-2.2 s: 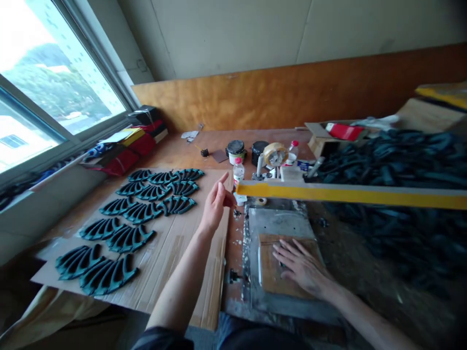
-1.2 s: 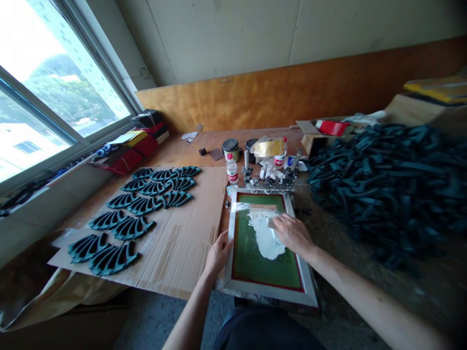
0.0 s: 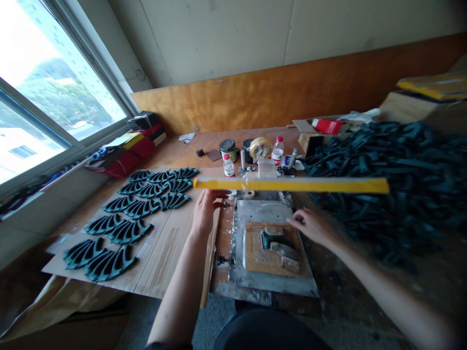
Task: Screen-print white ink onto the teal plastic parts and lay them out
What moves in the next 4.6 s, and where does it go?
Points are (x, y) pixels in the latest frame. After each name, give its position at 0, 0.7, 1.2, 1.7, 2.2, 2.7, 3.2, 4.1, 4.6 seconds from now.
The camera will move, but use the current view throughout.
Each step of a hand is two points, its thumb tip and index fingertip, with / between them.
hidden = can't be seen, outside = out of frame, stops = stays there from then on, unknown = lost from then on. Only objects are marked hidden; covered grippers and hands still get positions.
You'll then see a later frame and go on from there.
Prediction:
hinged screen-printing frame with green mesh: (281, 185) (277, 169) (277, 169) (270, 242) (264, 242) (264, 242) (276, 171) stops
small ink squeegee: (266, 170) (266, 170) (266, 170) (266, 170) (278, 246) (259, 215) hidden hidden hidden
teal plastic handle part: (273, 239) (237, 243) (201, 247) stops
teal plastic handle part: hidden (369, 200) (287, 233) hidden hidden hidden (275, 238) (190, 246) (190, 248)
right hand: (288, 225)/(295, 226) (354, 213)/(346, 207) (299, 232)/(287, 224) unknown

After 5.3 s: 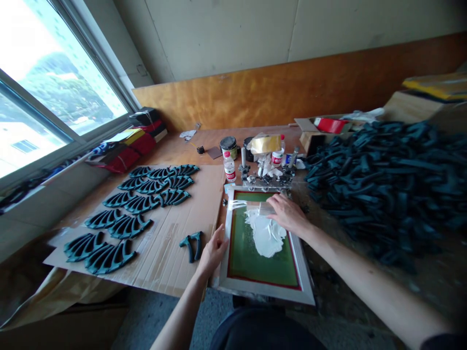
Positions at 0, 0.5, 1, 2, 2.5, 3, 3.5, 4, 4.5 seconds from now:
hinged screen-printing frame with green mesh: (263, 240) (262, 239) (266, 240) (277, 168) (277, 168) (265, 241) (262, 239) (263, 239) (278, 176)
small ink squeegee: (267, 209) (268, 239) (269, 200) (269, 200) (269, 200) (269, 200) (275, 248) (260, 220) hidden
teal plastic handle part: hidden hidden hidden (352, 221) (271, 240) hidden hidden hidden (271, 237)
left hand: (227, 239)/(223, 226) (228, 239)/(224, 229) (221, 223)/(223, 222) (184, 245)/(187, 258) (204, 190)/(211, 192) (223, 238)/(222, 228) (226, 243)/(225, 234) (227, 241)/(224, 232) (206, 178)/(219, 180)
right hand: (270, 214)/(269, 205) (279, 243)/(273, 247) (281, 193)/(280, 179) (350, 217)/(341, 218) (284, 242)/(268, 237) (297, 211)/(293, 201) (282, 246)/(279, 252) (271, 228)/(262, 218) (284, 228)/(290, 228)

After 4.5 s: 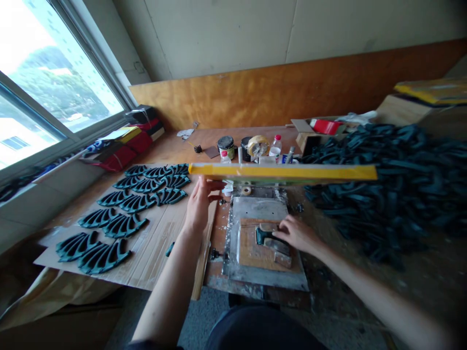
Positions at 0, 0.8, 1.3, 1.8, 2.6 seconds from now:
hinged screen-printing frame with green mesh: (274, 175) (276, 169) (276, 169) (265, 236) (259, 238)
small ink squeegee: hidden hidden hidden (267, 192) (262, 244)
teal plastic handle part: (266, 235) (163, 265) (165, 262) (168, 259) (168, 259)
left hand: (202, 176)/(216, 179) (173, 252)/(181, 263) (196, 209)/(199, 216) (211, 219)/(219, 218) (223, 241)/(221, 232)

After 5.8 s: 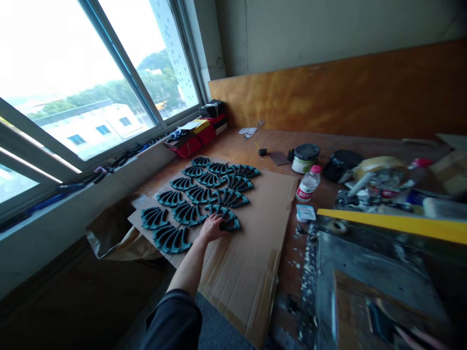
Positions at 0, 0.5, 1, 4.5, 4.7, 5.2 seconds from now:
hinged screen-printing frame with green mesh: (398, 233) (398, 233) (375, 313) (416, 349) (381, 330) (368, 318)
small ink squeegee: (445, 209) (445, 209) (445, 209) (445, 209) (445, 209) outside
teal plastic handle part: hidden (394, 331) hidden hidden (290, 305) (290, 305)
left hand: (227, 235)/(225, 221) (263, 221)/(258, 209) (338, 278)/(332, 274) (330, 286)/(326, 282) (319, 302)/(303, 274) (311, 300)/(298, 276)

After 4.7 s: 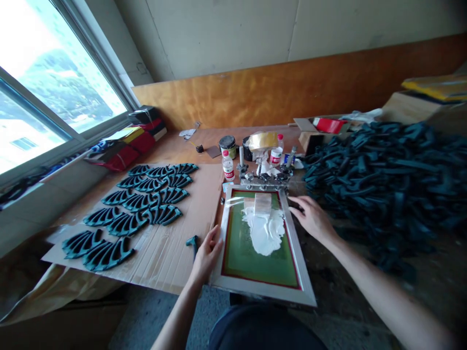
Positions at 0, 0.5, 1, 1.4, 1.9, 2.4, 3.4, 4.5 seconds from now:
hinged screen-printing frame with green mesh: (260, 239) (258, 237) (260, 238) (276, 177) (277, 166) (277, 166) (260, 238) (277, 195)
small ink squeegee: (263, 204) (272, 245) (251, 214) (263, 162) hidden hidden (253, 215) (265, 173)
teal plastic handle part: hidden hidden hidden (269, 236) (230, 245) (184, 251) stops
teal plastic handle part: hidden hidden hidden hidden hidden (304, 217) hidden (269, 236)
left hand: (220, 238)/(218, 228) (223, 242)/(220, 233) (223, 239)/(219, 229) (198, 173)/(215, 174) (229, 242)/(238, 252) (194, 248)/(192, 257) (225, 243)/(221, 232) (203, 182)/(215, 184)
right hand: (289, 209)/(286, 199) (279, 244)/(276, 249) (265, 220)/(258, 208) (282, 223)/(288, 225) (272, 237)/(269, 234) (305, 225)/(304, 218) (267, 222)/(265, 222) (286, 216)/(291, 217)

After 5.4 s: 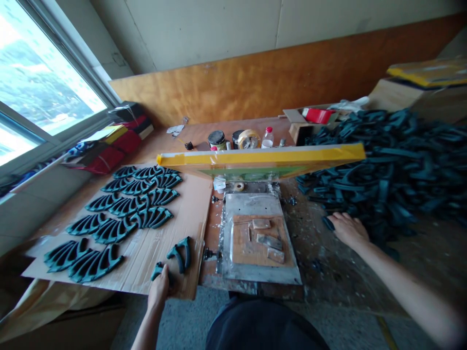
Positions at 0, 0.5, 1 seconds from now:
hinged screen-printing frame with green mesh: (255, 162) (255, 162) (255, 234)
teal plastic handle part: (329, 223) (256, 233) hidden
left hand: (169, 261)/(173, 269) (187, 192)/(194, 194) (202, 232)/(210, 226)
right hand: (337, 226)/(328, 218) (259, 238)/(253, 226) (285, 209)/(281, 200)

